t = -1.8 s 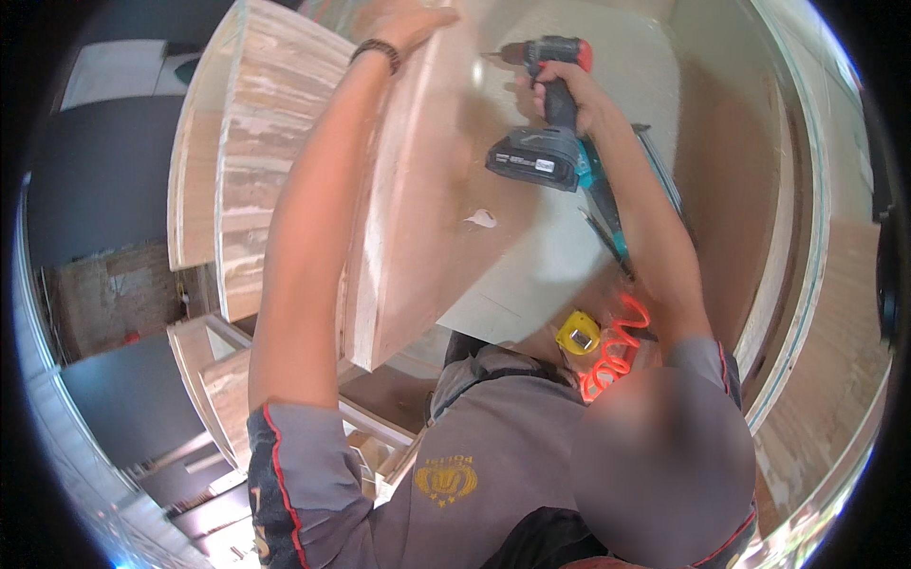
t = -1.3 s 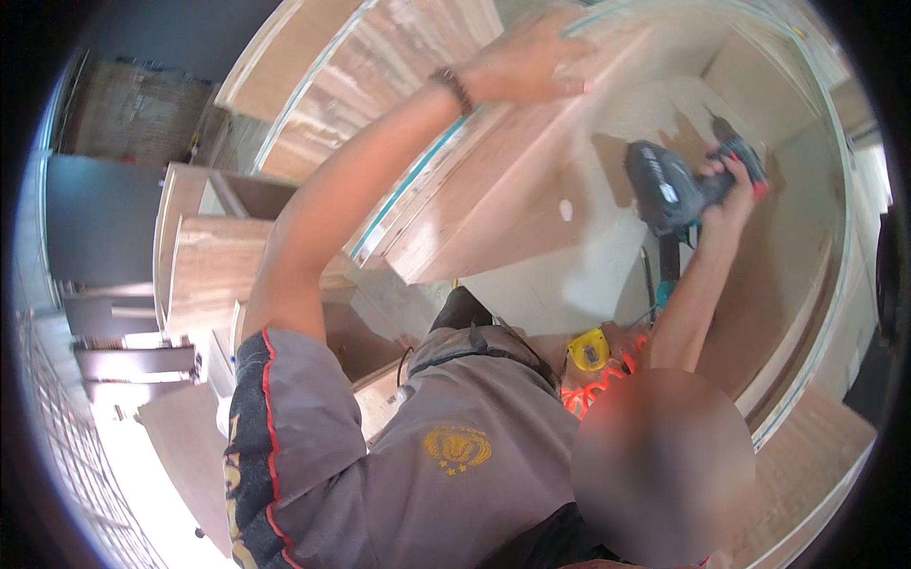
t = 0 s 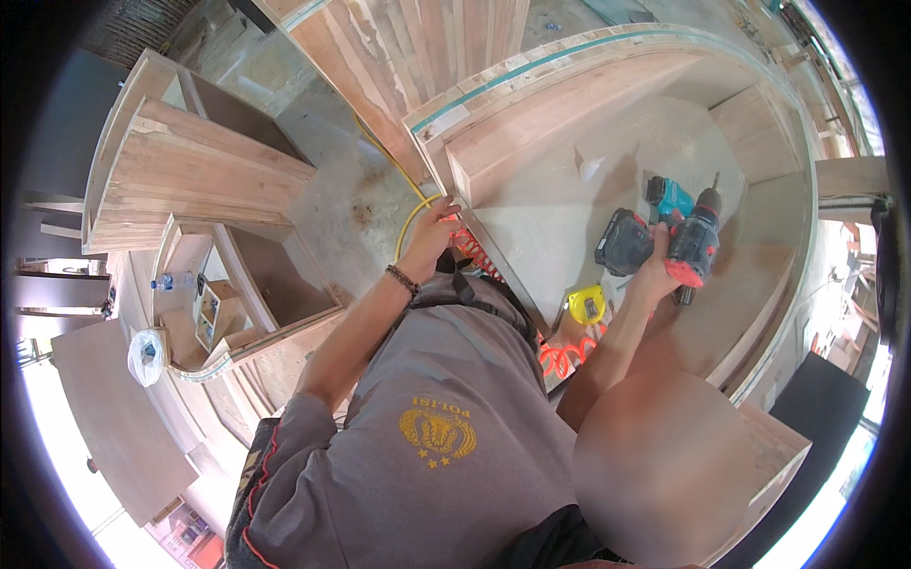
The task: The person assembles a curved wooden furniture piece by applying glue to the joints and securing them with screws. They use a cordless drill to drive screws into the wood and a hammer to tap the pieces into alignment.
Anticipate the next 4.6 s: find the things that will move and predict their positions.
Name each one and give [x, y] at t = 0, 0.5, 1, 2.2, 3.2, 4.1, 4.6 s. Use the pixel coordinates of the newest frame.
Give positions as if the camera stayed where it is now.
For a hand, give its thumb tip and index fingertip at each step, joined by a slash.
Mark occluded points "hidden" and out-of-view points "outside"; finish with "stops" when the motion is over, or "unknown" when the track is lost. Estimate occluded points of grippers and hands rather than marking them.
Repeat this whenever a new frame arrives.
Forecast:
grey and red cordless drill: [678, 245] [686, 232] [678, 228] [672, 237] [672, 237] [673, 243] [699, 264]
long silver screw: hidden hidden hidden hidden hidden [510, 245] [607, 133]
left hand: [460, 218]/[459, 201] [460, 217]/[463, 200] [498, 286]/[511, 261] [373, 198]/[395, 187] [384, 235]/[413, 232] [495, 266]/[492, 275] [623, 155]/[628, 166]
right hand: [660, 227]/[683, 218] [646, 211]/[696, 216] [641, 214]/[684, 218] [631, 298]/[635, 299] [633, 292]/[631, 296] [634, 248]/[662, 248] [651, 257]/[672, 236]

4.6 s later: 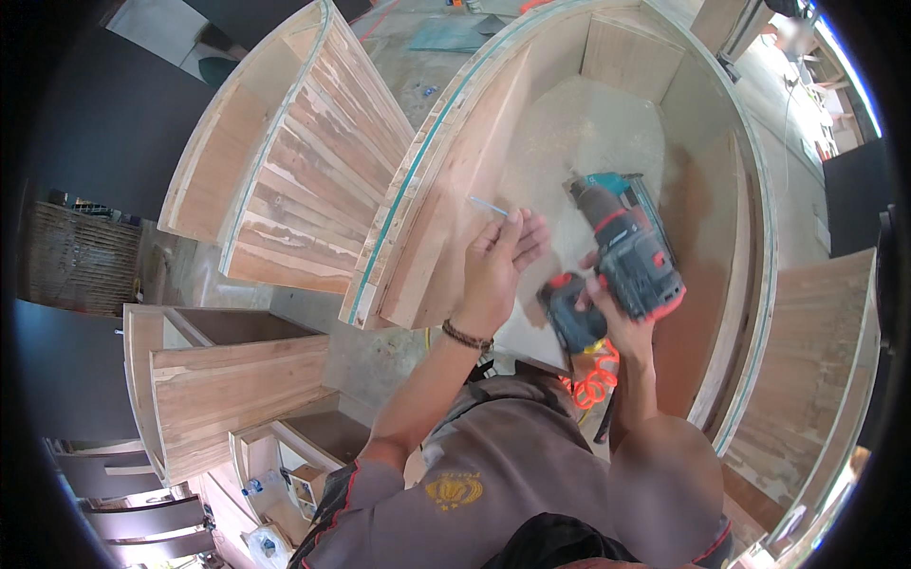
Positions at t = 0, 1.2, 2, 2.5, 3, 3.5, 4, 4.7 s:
grey and red cordless drill: [623, 267] [612, 228] [611, 211] [611, 208] [611, 209] [607, 206] [607, 208] [603, 201]
long silver screw: [490, 206] [503, 172] [509, 163] [506, 164] [505, 164] [501, 162] [502, 166] [497, 189]
left hand: [512, 215]/[526, 215] [522, 179]/[536, 180] [529, 166]/[544, 168] [528, 165]/[542, 167] [526, 168]/[538, 169] [520, 165]/[534, 168] [447, 123]/[411, 80] [504, 126]/[472, 62]
right hand: [590, 281]/[597, 249] [601, 266]/[592, 230] [611, 253]/[599, 221] [612, 252]/[598, 223] [607, 256]/[592, 222] [595, 250]/[586, 225] [592, 254]/[580, 228] [596, 273]/[580, 243]

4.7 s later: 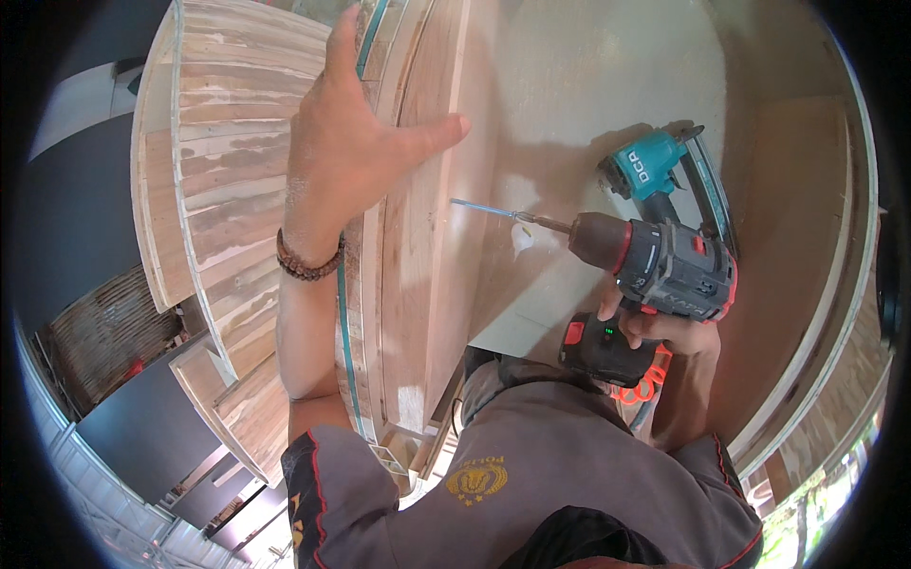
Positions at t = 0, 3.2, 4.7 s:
grey and red cordless drill: [655, 277] [591, 255] [670, 343]
left hand: [463, 123]/[362, 15] [458, 120]/[342, 14] [465, 78]/outside
right hand: [634, 335]/[615, 292] [578, 316]/[577, 290] [617, 256]/[637, 208]

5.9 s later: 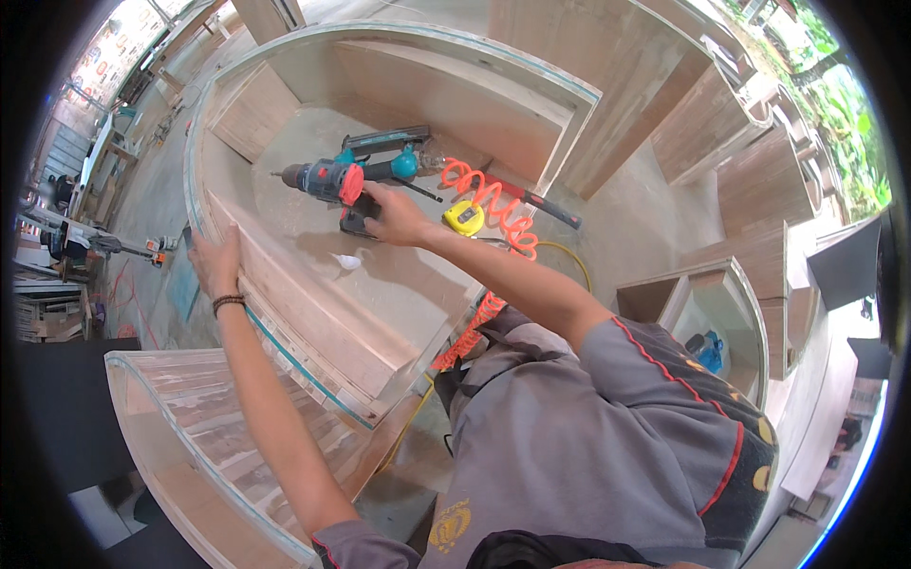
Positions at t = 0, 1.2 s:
grey and red cordless drill: [336, 188] [365, 179]
left hand: [231, 227]/[191, 228] [423, 97]/[411, 60]
right hand: [367, 223]/[355, 188] [548, 137]/[563, 108]

